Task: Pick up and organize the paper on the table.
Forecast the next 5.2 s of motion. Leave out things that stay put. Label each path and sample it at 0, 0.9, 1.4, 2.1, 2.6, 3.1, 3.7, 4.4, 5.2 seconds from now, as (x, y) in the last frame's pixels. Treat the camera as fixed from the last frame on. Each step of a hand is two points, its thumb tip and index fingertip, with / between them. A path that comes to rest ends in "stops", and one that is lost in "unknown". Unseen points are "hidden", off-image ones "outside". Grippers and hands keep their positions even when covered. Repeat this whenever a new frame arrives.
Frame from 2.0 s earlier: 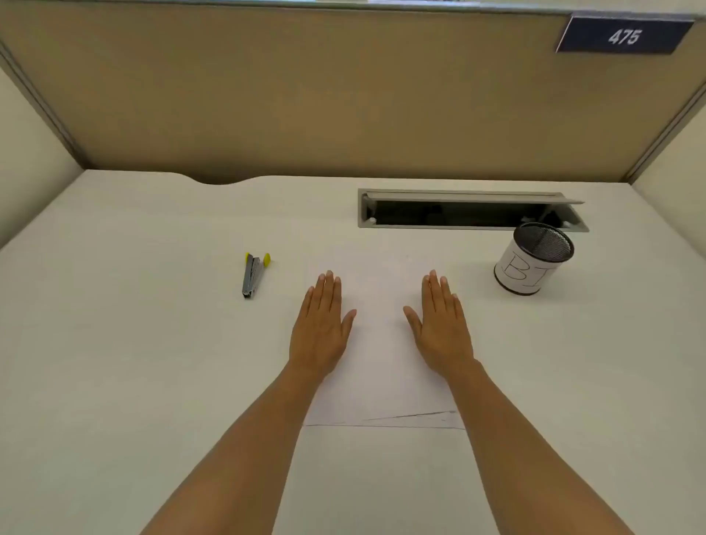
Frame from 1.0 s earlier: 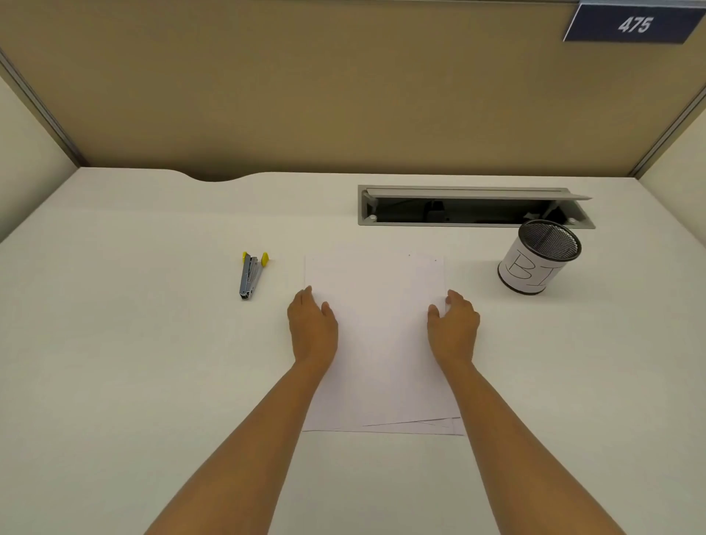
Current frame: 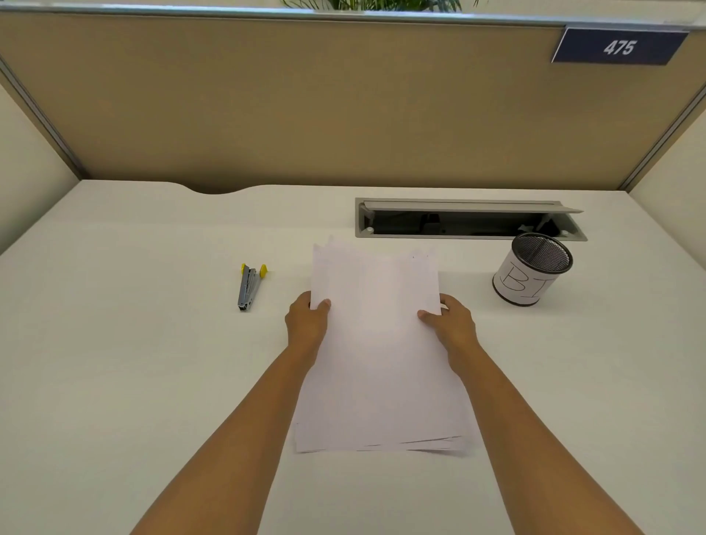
stack of white paper: (378, 340) (401, 225) (405, 251) (396, 251) (402, 260) (392, 218) (383, 257) (383, 335) (395, 284)
left hand: (324, 298)/(325, 299) (340, 214)/(330, 197) (356, 241)/(345, 224) (355, 211)/(349, 207) (352, 216)/(351, 216) (324, 194)/(323, 187) (297, 238)/(286, 239) (294, 309)/(290, 309) (311, 268)/(294, 249)
right hand: (419, 312)/(426, 299) (440, 239)/(448, 223) (432, 271)/(441, 259) (456, 140)/(545, 51) (318, 200)/(324, 149) (496, 147)/(572, 78) (454, 290)/(465, 271) (450, 330)/(476, 311) (475, 275)/(484, 253)

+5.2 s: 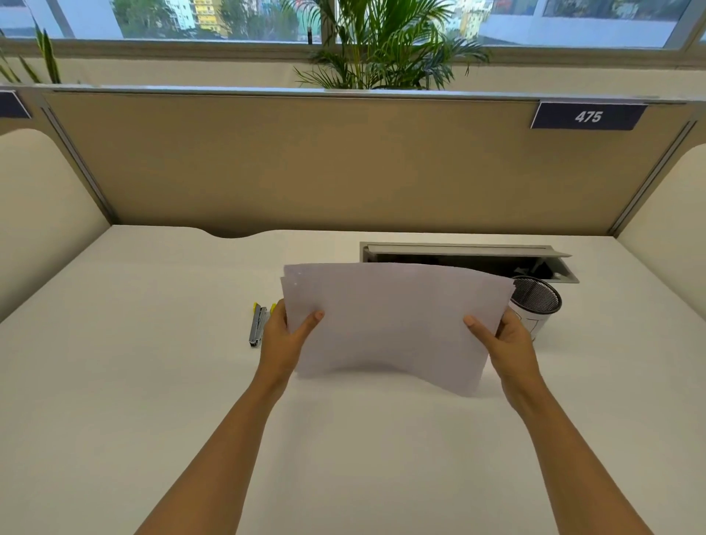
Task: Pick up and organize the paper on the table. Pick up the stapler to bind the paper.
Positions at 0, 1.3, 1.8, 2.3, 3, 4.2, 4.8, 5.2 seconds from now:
stack of white paper: (395, 322) (399, 320) (399, 304) (395, 285) (361, 233) (344, 226) (392, 230) (402, 231)
grey stapler with yellow tips: (259, 324) (259, 324) (259, 324) (259, 324) (259, 324) (274, 313) (332, 325) (337, 320)
left hand: (319, 307)/(304, 289) (314, 321)/(320, 315) (313, 312)/(315, 306) (307, 298)/(306, 294) (286, 262)/(283, 260) (277, 251)/(276, 251) (319, 255)/(314, 253) (324, 253)/(321, 251)
right hand: (468, 314)/(475, 294) (470, 340)/(473, 325) (473, 326)/(474, 313) (472, 310)/(475, 298) (417, 316)/(409, 316) (273, 318)/(279, 313) (334, 330)/(321, 317) (347, 304)/(325, 306)

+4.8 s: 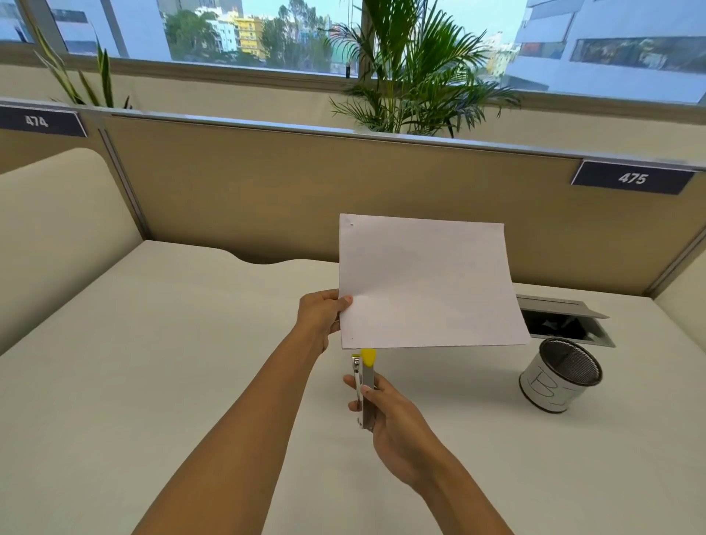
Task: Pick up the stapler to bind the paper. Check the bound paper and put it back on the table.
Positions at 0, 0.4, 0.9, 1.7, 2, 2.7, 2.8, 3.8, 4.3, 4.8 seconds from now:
stack of white paper: (428, 282) (439, 286) (444, 295) (446, 296) (448, 297) (442, 290) (439, 285) (423, 292) (451, 307) (486, 263)
grey stapler with yellow tips: (366, 387) (374, 383) (372, 381) (370, 384) (372, 384) (373, 399) (384, 393) (413, 428) (428, 442) (428, 442)
left hand: (352, 301)/(345, 296) (358, 301)/(354, 296) (361, 309)/(357, 303) (364, 312)/(359, 305) (365, 312)/(360, 305) (358, 303)/(356, 296) (355, 298)/(353, 290) (345, 278)/(348, 270) (380, 248)/(388, 244) (387, 199)/(388, 193)
right hand: (363, 385)/(350, 368) (380, 361)/(355, 358) (370, 349)/(358, 354) (365, 350)/(355, 357) (366, 351)/(358, 356) (362, 368)/(364, 365) (367, 388)/(378, 379) (408, 416)/(416, 409) (494, 256)/(490, 255) (572, 220)/(567, 211)

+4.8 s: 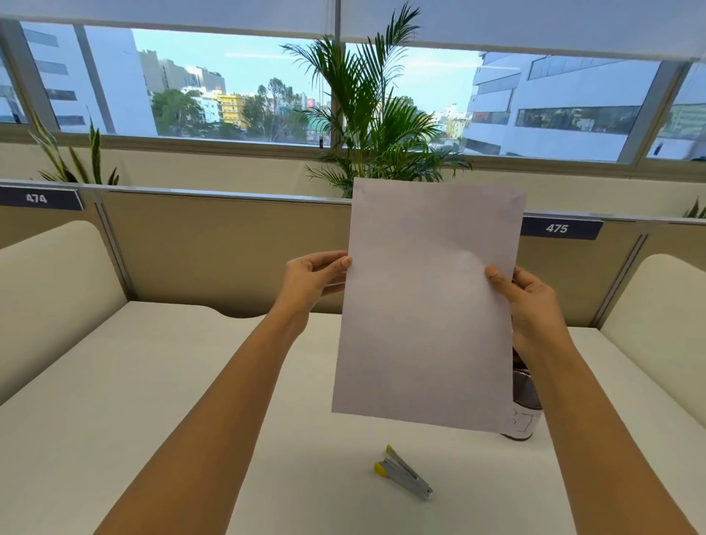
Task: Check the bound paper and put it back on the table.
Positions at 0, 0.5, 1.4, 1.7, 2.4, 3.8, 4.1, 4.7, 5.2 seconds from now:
stack of white paper: (430, 304) (441, 253) (442, 257) (436, 260) (405, 277) (417, 290) (415, 284) (420, 283) (391, 288)
left hand: (348, 258)/(350, 252) (359, 225)/(355, 221) (353, 218)/(346, 210) (415, 204)/(391, 194) (370, 231)/(382, 214) (346, 234)/(350, 226) (343, 234)/(345, 225) (345, 231)/(347, 224) (321, 236)/(303, 220)
right hand: (488, 268)/(487, 261) (514, 222)/(508, 214) (515, 235)/(515, 224) (479, 247)/(480, 232) (483, 274)/(504, 259) (489, 274)/(497, 264) (492, 268)/(501, 258) (506, 216)/(506, 214) (468, 230)/(473, 222)

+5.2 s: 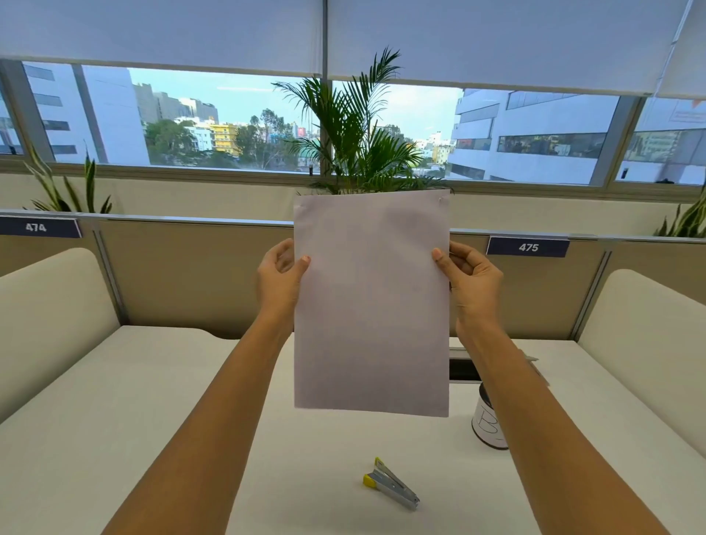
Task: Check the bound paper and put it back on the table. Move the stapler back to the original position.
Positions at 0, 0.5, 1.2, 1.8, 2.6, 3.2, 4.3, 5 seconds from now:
stack of white paper: (372, 302) (301, 294) (282, 329) (281, 354) (270, 375) (264, 375) stops
left hand: (308, 257)/(292, 244) (293, 261)/(298, 261) (238, 285)/(236, 268) (229, 310)/(232, 300) (225, 373)/(231, 367) (219, 371)/(218, 366) (223, 412)/(216, 392) (220, 461)/(217, 440)
right hand: (436, 250)/(441, 242) (292, 288)/(292, 272) (318, 320)/(319, 322) (320, 341)/(322, 341) (308, 359)/(313, 356) (301, 366)/(309, 358) (333, 393)/(333, 380) (372, 488)/(381, 465)

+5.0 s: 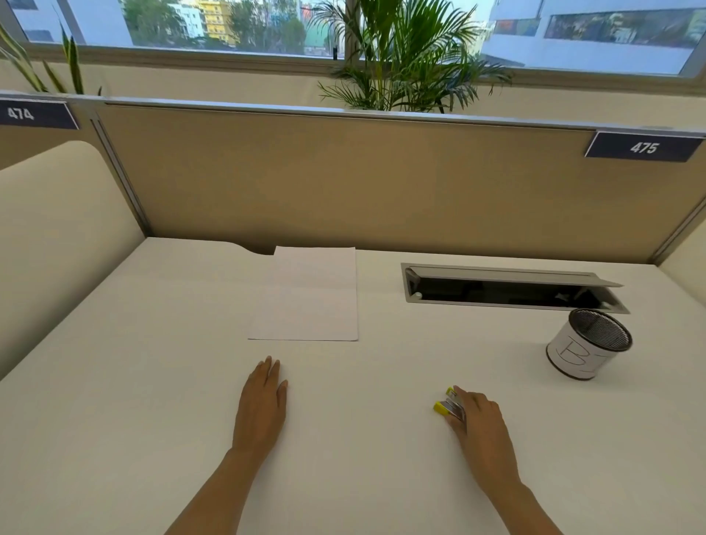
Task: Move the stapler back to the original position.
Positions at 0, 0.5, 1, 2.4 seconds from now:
grey stapler with yellow tips: (455, 409) (377, 362) (365, 354) (368, 369)
right hand: (445, 415)/(453, 392) (369, 360)/(383, 348) (363, 352)/(379, 350) (403, 394)/(406, 377)

